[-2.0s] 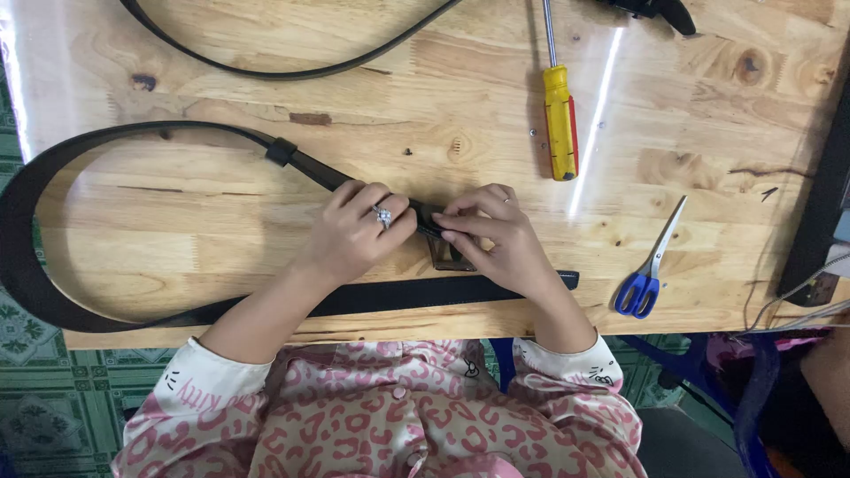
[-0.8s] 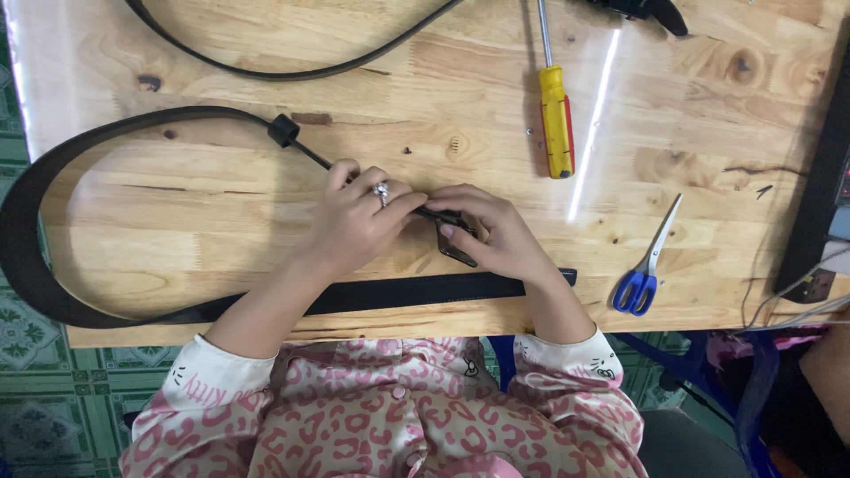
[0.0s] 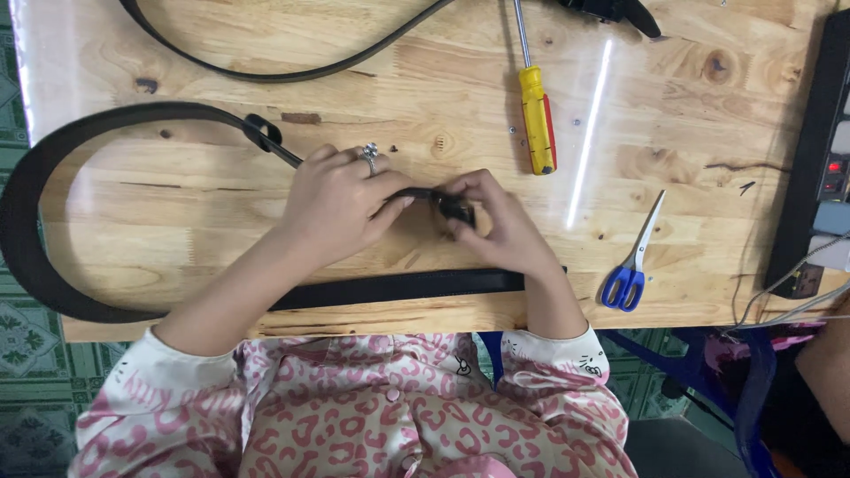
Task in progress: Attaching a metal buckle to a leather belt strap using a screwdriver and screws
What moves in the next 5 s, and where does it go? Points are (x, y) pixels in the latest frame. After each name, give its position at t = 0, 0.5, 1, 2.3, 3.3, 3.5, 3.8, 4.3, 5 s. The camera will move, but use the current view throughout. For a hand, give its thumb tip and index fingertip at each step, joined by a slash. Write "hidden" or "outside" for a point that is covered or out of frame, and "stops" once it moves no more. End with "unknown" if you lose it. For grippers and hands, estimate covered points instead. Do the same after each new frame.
black leather belt strap: (231, 119) (250, 152) (232, 133) (243, 152) stops
metal belt buckle: (456, 212) (480, 186) (459, 202) (422, 197) (441, 221) (434, 214) (435, 212) (439, 216) (447, 220)
left hand: (404, 204)/(404, 191) (410, 223)/(413, 205) (391, 211)/(393, 193) stops
right hand: (446, 227)/(451, 189) (499, 168)/(495, 153) (484, 194)/(481, 185) (407, 209)/(412, 179) (400, 150)/(396, 151) (411, 206)/(412, 197) (406, 203)/(405, 195) (408, 203)/(411, 193) (412, 208)/(414, 197)

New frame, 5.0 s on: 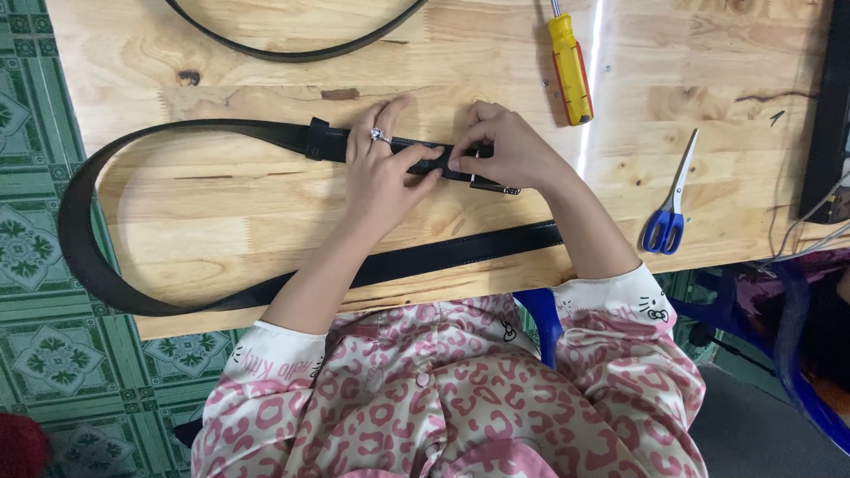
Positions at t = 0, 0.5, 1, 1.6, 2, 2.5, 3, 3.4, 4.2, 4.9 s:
metal belt buckle: (493, 177) (499, 169) (497, 168) (500, 168) (498, 165) (493, 165) (487, 167) (472, 163) (474, 157) (487, 168)
right hand: (456, 169)/(457, 159) (504, 117)/(507, 117) (545, 154)/(547, 152) (548, 145)/(542, 134) (504, 180)/(514, 155) (481, 170)/(514, 155) (482, 187)/(490, 165) (453, 175)/(462, 167) (448, 170)/(454, 159) (539, 144)/(538, 129)

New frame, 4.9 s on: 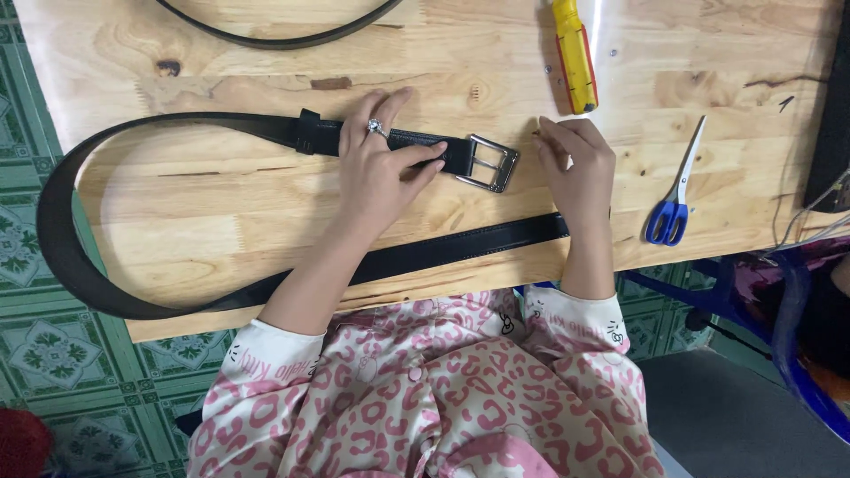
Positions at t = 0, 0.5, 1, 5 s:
black leather belt strap: (279, 129) (279, 131) (275, 130) (328, 185)
metal belt buckle: (487, 163) (471, 142) (467, 139) (476, 194)
left hand: (442, 154)/(441, 150) (440, 155)/(444, 150) (437, 160)/(442, 150) (440, 179)/(445, 165)
right hand: (541, 137)/(541, 121) (455, 151)/(456, 157) (445, 154)/(443, 160) (459, 183)/(461, 188)

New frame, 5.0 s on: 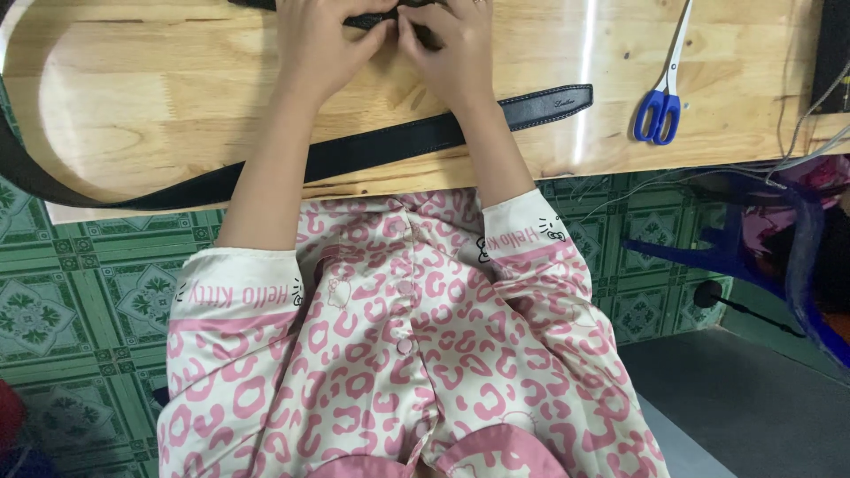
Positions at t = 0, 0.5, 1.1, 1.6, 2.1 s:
metal belt buckle: (428, 33) hidden hidden hidden (447, 40)
right hand: (404, 10)/(405, 14) (413, 9)/(412, 21) (411, 17)/(411, 29) (402, 8)/(424, 26) outside

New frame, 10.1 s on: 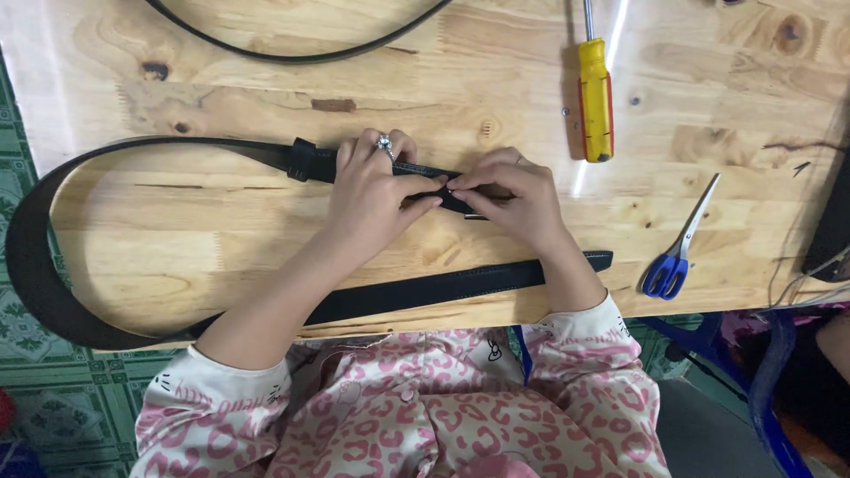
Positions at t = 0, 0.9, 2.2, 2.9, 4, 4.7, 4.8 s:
yellow and red screwdriver: (595, 78) (595, 78) (595, 78) (595, 78) (774, 228) (599, 209) (595, 203)
right hand: (456, 192)/(457, 187) (447, 198)/(454, 179) (450, 182)/(450, 187) (451, 186)/(456, 192) outside (657, 205)/(663, 208) (650, 197)/(655, 199)

